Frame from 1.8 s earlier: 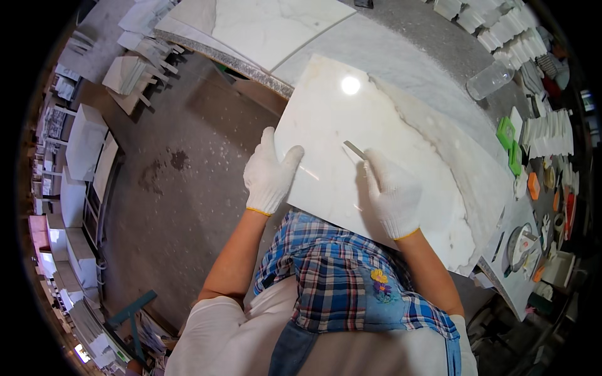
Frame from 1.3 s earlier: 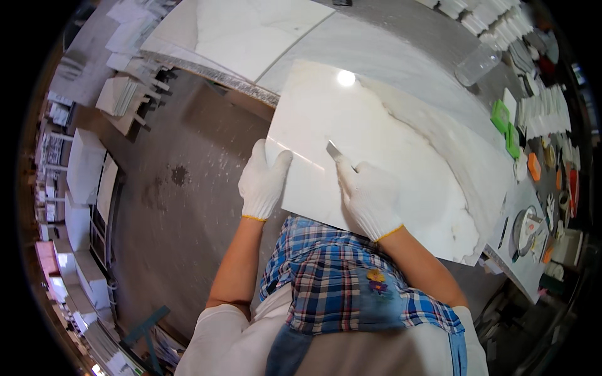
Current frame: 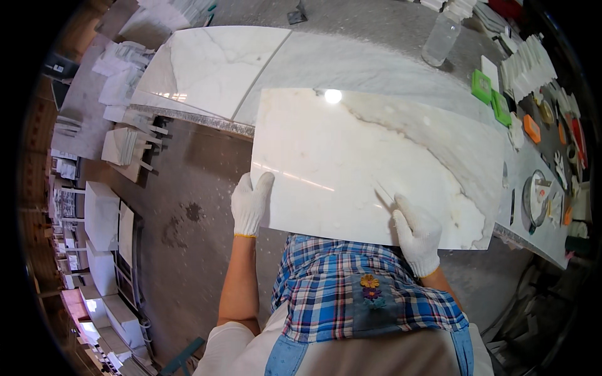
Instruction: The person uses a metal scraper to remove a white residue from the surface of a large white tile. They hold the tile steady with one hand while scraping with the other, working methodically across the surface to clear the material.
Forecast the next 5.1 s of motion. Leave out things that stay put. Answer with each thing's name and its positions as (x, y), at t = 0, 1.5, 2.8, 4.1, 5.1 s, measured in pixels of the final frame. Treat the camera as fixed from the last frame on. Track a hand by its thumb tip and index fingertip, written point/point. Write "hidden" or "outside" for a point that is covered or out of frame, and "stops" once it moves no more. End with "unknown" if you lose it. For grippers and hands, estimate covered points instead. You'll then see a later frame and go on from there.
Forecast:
flat metal scraper blade: (386, 193) (531, 199) (525, 174) (380, 126) (363, 124)
left hand: (268, 175)/(259, 178) (256, 172)/(254, 177) (267, 174)/(260, 177) stops
right hand: (398, 211)/(398, 196) (532, 211)/(530, 208) (528, 187)/(525, 184) (394, 133)/(393, 128) (379, 131)/(376, 124)

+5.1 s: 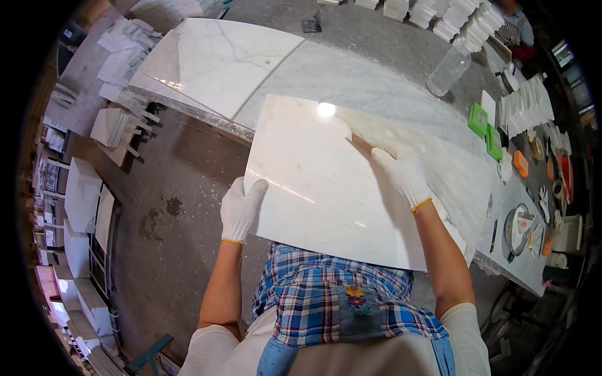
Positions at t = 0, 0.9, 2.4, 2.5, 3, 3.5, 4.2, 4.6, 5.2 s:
flat metal scraper blade: (361, 144) (363, 141) (347, 140) (348, 139) (414, 185) (440, 199) (464, 227) (450, 244) (427, 266)
left hand: (263, 183)/(252, 184) (264, 182)/(252, 186) (264, 183)/(252, 183) (264, 182)/(252, 183) (265, 184)/(255, 182) (259, 182)/(251, 182) (249, 175)/(243, 185) (247, 171)/(241, 184) (243, 172)/(240, 174)
right hand: (376, 152)/(373, 145) (377, 161)/(376, 144) (360, 161)/(359, 150) (362, 159)/(361, 148) (420, 197)/(424, 182) (441, 218)/(445, 207) (457, 244)/(459, 235) (394, 274)/(396, 266) (427, 276)/(429, 269)

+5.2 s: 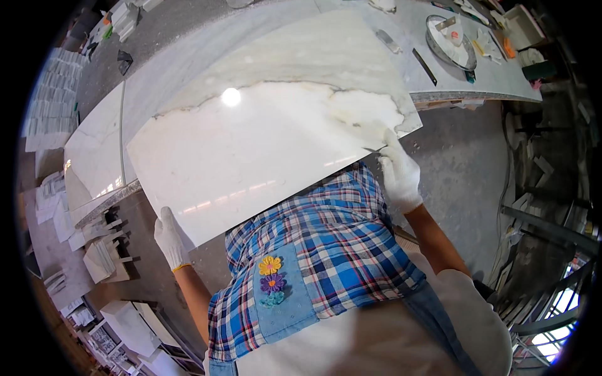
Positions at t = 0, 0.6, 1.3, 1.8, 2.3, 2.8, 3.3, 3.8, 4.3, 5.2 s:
large white marble tile with a dark vein: (273, 122) (273, 115) (273, 113) (276, 115) (275, 115) (272, 116) (275, 117) (270, 116) (264, 119) (261, 123)
flat metal scraper blade: (374, 149) (382, 139) (304, 118) (422, 67) (402, 111) (373, 110) (373, 120) (377, 115) (370, 124) (370, 152)
left hand: (164, 207)/(170, 209) (168, 207)/(171, 205) (169, 207)/(171, 204) (168, 208)/(172, 206) (168, 208)/(172, 206) (165, 209)/(171, 208) (166, 210)/(170, 208) (162, 213)/(168, 212) (155, 217)/(164, 214) (151, 219)/(160, 215)
right hand: (382, 159)/(379, 151) (388, 149)/(387, 138) (316, 135)/(307, 133) (411, 83)/(405, 82) (403, 127)/(397, 117) (390, 124)/(394, 105) (389, 130)/(390, 119) (392, 129)/(396, 125) (387, 141)/(389, 136) (382, 166)/(386, 158)

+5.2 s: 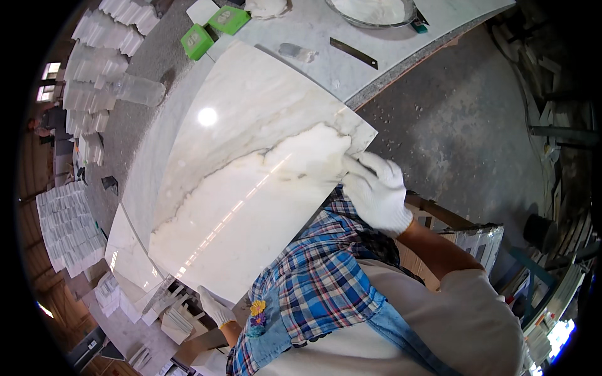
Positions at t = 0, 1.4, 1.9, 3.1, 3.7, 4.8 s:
flat metal scraper blade: (331, 181) (342, 145) (378, 18) (370, 15) (371, 119) (367, 128)
right hand: (350, 189)/(349, 180) (365, 151)/(361, 140) (394, 28)/(394, 23) (384, 17)/(382, 19) (391, 119)/(384, 119) (386, 137)/(384, 128)

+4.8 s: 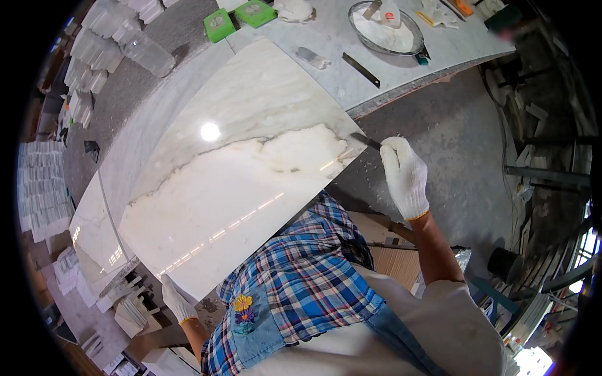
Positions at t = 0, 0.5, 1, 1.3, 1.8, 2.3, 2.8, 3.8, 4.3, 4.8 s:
flat metal scraper blade: (366, 141) (344, 147) (344, 146) (383, 135) (382, 132) (361, 137) (356, 135) (313, 142) (304, 112) (305, 117)
right hand: (383, 152)/(382, 143) (363, 170)/(356, 154) (362, 171)/(358, 153) (389, 156)/(389, 144) (389, 148)/(395, 132) (373, 159)/(375, 144) (372, 157)/(371, 140) (336, 153)/(334, 136) (325, 124)/(333, 114) (327, 126)/(330, 112)

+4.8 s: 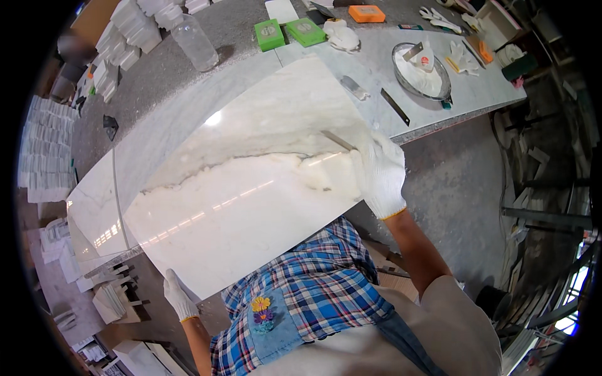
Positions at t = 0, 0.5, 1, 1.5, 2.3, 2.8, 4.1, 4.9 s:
flat metal scraper blade: (339, 141) (315, 138) (298, 121) (375, 100) (319, 116) (337, 108) (370, 88) (427, 91)
right hand: (357, 152)/(362, 141) (329, 152)/(337, 137) (320, 130)/(328, 122) (379, 121)/(384, 117) (336, 129)/(340, 113) (358, 117)/(357, 106) (385, 98)/(380, 85) (433, 60)/(439, 57)

